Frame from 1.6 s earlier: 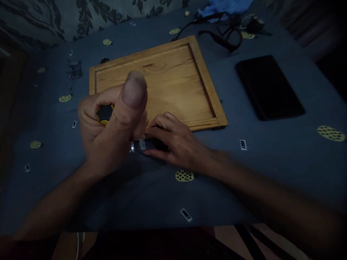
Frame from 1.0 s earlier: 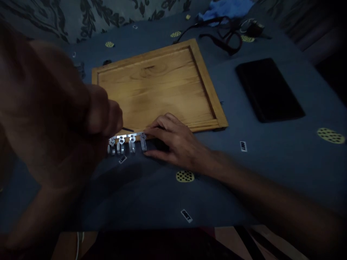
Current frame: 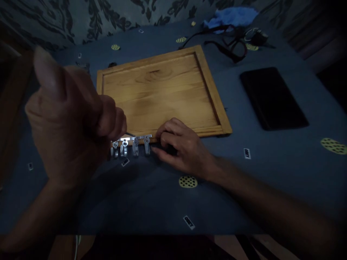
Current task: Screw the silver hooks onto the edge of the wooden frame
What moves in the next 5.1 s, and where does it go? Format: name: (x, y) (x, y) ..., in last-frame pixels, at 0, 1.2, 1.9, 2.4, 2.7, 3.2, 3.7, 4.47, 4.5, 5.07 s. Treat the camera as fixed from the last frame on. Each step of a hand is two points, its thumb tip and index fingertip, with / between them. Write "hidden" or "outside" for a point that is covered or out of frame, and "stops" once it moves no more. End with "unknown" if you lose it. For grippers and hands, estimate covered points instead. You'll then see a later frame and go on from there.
yellow and black screwdriver: hidden hidden hidden (8, 127) (72, 110) (106, 112) (110, 112) stops
right hand: (152, 146)/(164, 152) (150, 151)/(145, 138) (150, 152)/(142, 138) stops

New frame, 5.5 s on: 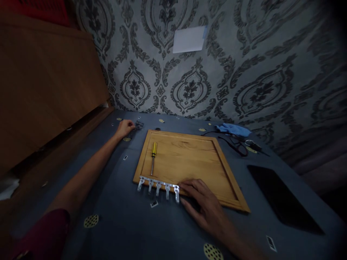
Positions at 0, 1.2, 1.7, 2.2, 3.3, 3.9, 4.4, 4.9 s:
right hand: (184, 195)/(176, 186) (184, 195)/(177, 187) (184, 195)/(177, 187) (184, 195)/(176, 185) (183, 196)/(176, 187) (183, 196)/(176, 187) (176, 180)/(171, 174) (136, 131)/(138, 126)

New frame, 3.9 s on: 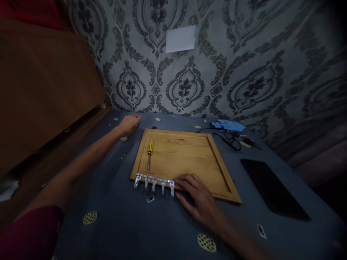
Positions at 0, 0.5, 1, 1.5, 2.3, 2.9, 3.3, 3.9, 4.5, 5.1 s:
silver metal hook: hidden hidden (133, 125) (133, 127) (133, 134) (145, 167) (180, 184) (182, 188) (184, 189) (182, 191)
right hand: (178, 190)/(171, 182) (171, 175)/(166, 170) (133, 130)/(135, 125) (135, 132)/(137, 128) (136, 135)/(133, 128) (149, 175)/(148, 177) (177, 191)/(179, 197) (178, 196)/(181, 201) (182, 196)/(184, 202) (190, 199)/(183, 196)

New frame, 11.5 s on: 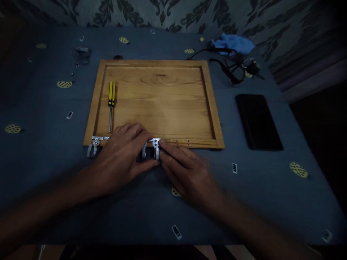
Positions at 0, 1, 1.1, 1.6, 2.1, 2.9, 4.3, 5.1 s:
left hand: (155, 157)/(152, 144) (154, 156)/(150, 145) (155, 155)/(151, 145) (156, 155)/(152, 143) (156, 156)/(152, 142) (157, 156)/(153, 143) (158, 156)/(152, 145) (124, 105)/(124, 102)

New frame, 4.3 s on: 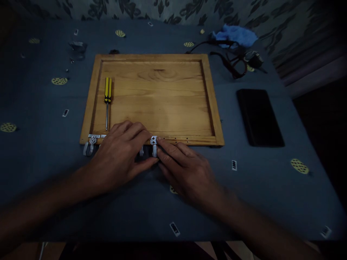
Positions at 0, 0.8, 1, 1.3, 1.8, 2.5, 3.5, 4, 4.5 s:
left hand: (156, 154)/(150, 143) (118, 101)/(119, 98) (83, 77)/(90, 78) (75, 76)/(73, 77) (70, 81)/(64, 74) (70, 83)/(64, 78) (74, 87)/(68, 81) (76, 89)/(79, 89) (87, 90)/(87, 91)

